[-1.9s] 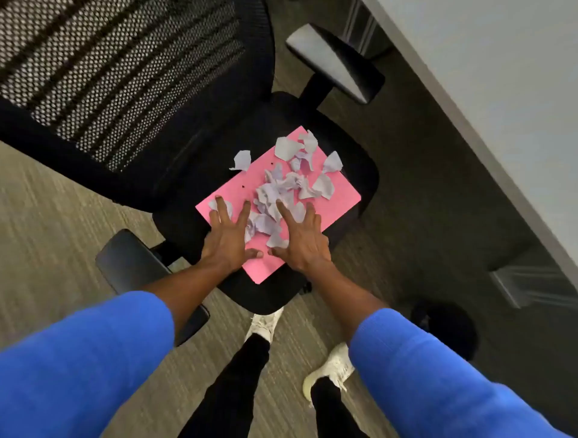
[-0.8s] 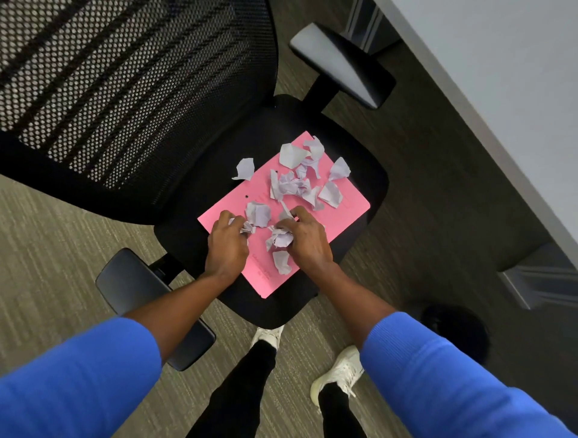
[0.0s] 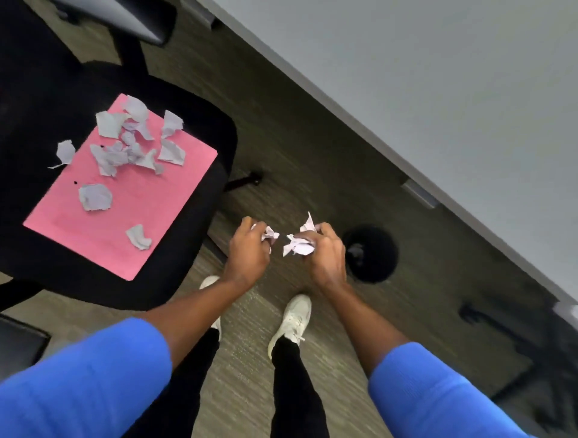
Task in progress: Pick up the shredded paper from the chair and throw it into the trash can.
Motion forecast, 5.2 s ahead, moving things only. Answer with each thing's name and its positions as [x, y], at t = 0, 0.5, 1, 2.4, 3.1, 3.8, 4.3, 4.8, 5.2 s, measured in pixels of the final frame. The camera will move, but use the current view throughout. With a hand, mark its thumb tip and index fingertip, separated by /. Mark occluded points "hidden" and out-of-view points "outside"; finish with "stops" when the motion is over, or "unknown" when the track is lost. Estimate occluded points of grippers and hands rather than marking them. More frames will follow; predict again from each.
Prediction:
white paper scraps: [268, 235] [367, 256] [367, 242] hidden hidden hidden hidden hidden hidden
white paper scraps: [301, 242] [389, 266] [385, 251] hidden hidden hidden hidden hidden hidden
white paper scraps: [95, 197] [95, 197] [95, 197] [95, 197] [92, 199] [127, 204] [209, 221] [322, 250] [372, 261]
white paper scraps: [172, 150] [172, 150] [172, 150] [172, 150] [166, 124] [162, 170] [245, 204] [347, 259] [386, 275]
left hand: [266, 242]/[266, 240] [364, 260]/[363, 252] [373, 259]/[373, 247] [192, 228]/[144, 209] [142, 219]/[100, 186] [120, 210]/[125, 205] [200, 228]/[207, 227] [318, 253]/[318, 256] [372, 268]/[366, 263]
right hand: [296, 250]/[293, 236] [386, 275]/[386, 264] [381, 259]/[387, 247] [218, 205]/[244, 167] [138, 179]/[139, 119] [161, 180]/[156, 175] [245, 221]/[235, 209] [343, 267]/[343, 263] [383, 284]/[382, 281]

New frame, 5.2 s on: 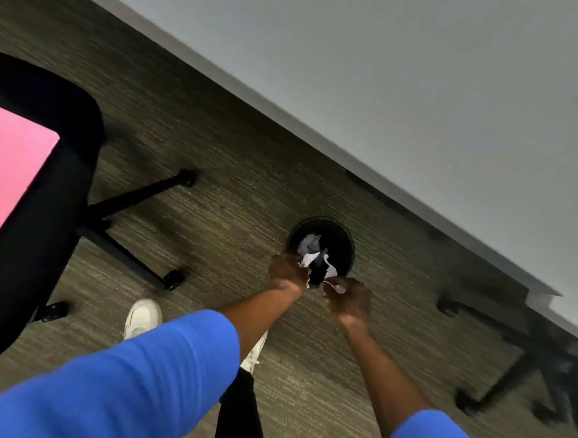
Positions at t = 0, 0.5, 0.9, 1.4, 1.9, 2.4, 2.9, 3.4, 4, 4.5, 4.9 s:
white paper scraps: [308, 260] [315, 247] hidden hidden hidden hidden hidden hidden hidden hidden hidden
white paper scraps: [331, 275] [331, 260] hidden hidden hidden hidden hidden hidden hidden hidden hidden
white paper scraps: outside outside outside outside outside outside outside outside outside [26, 174] [77, 202]
left hand: [309, 268]/[303, 264] [320, 250]/[310, 247] [311, 261]/[305, 252] [231, 256]/[231, 254] [36, 195]/[37, 199] outside outside outside outside outside outside
right hand: [325, 287]/[325, 283] [332, 268]/[334, 255] [322, 270]/[326, 253] [242, 247]/[259, 217] [66, 206]/[86, 153] outside outside outside outside outside [40, 209]/[39, 195]

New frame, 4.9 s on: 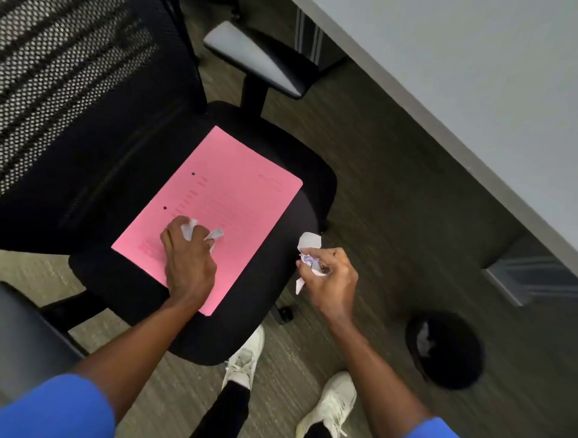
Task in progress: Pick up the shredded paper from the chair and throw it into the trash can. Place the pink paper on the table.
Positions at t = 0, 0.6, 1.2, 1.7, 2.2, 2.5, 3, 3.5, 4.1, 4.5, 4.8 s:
white paper scraps: [201, 233] [279, 244] [399, 312] [460, 349] [441, 342] [441, 342] hidden hidden hidden hidden hidden
white paper scraps: [311, 257] [338, 270] [438, 336] [475, 358] [447, 347] [447, 347] hidden hidden hidden hidden hidden
pink paper folder: [209, 218] [209, 218] [209, 218] [209, 218] [209, 218] [209, 218] [209, 218] [209, 218] [217, 218] [221, 226] [235, 237]
left hand: [207, 247]/[207, 241] [274, 250]/[276, 251] [405, 320]/[399, 320] [472, 352]/[458, 352] [455, 371]/[446, 337] [449, 364]/[437, 356] [399, 340]/[389, 339] [303, 266]/[298, 269] [157, 229]/[128, 207] [156, 232]/[141, 222] [163, 240]/[150, 234]
right hand: [301, 263]/[304, 252] [330, 276]/[336, 265] [435, 344]/[441, 333] [474, 361]/[478, 358] [468, 365]/[476, 360] [461, 358]/[472, 352] [419, 326]/[424, 319] [325, 282]/[332, 277] [243, 255]/[267, 250] [245, 262]/[266, 251] [277, 280]/[289, 259]

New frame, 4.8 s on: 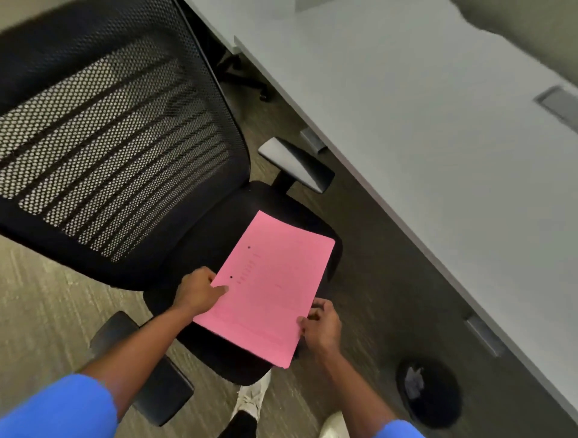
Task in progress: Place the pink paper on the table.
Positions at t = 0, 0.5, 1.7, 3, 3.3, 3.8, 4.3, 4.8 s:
pink paper folder: [269, 286] [333, 306] [519, 276] [565, 133] [553, 105] [518, 71] [492, 80] [498, 81]
left hand: [226, 287]/[217, 283] [278, 326]/[266, 319] [479, 293]/[463, 263] [515, 125]/[514, 112] [503, 94]/[503, 83] [471, 60]/[472, 52] [451, 62]/[452, 56] [468, 70]/[455, 61]
right hand: [301, 321]/[310, 306] [397, 370]/[410, 350] outside outside outside [563, 105]/outside [521, 101]/[537, 89] [521, 106]/[535, 97]

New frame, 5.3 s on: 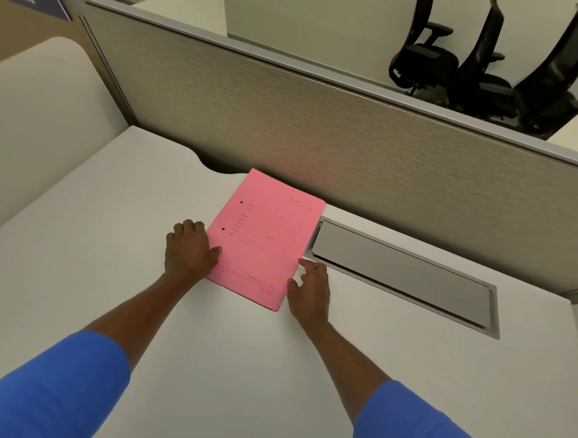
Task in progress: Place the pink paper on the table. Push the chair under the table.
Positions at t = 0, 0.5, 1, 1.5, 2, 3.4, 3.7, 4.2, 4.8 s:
left hand: [218, 249]/[198, 234] [231, 351]/[221, 345] outside outside outside unknown
right hand: [291, 279]/[300, 261] [327, 368]/[333, 347] outside outside outside unknown

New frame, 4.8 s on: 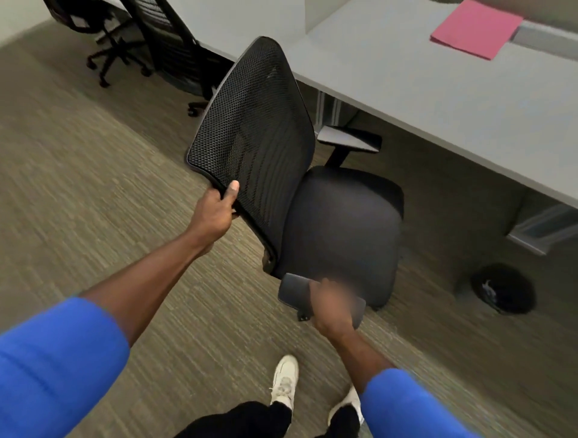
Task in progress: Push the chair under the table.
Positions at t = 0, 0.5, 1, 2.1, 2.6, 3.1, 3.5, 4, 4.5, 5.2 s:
black mesh office chair: [294, 199] [301, 199] [330, 205] [422, 229] [427, 232] [423, 227] [424, 224] [428, 203] [428, 184] [431, 176]
left hand: [236, 181]/[241, 184] [268, 200]/[270, 198] [342, 211]/[324, 224] [407, 201]/[408, 206] [385, 170]/[397, 140] [385, 157]/[392, 140] [391, 159]/[396, 140] [398, 137]/[410, 117] [398, 110]/[409, 93] [405, 99]/[410, 85]
right hand: [321, 310]/[316, 285] [357, 312]/[347, 282] [413, 307]/[399, 279] [502, 268]/[542, 248] [534, 290]/[565, 259] [558, 252]/[572, 239] [574, 238]/outside outside outside/[571, 161] outside/[575, 146]

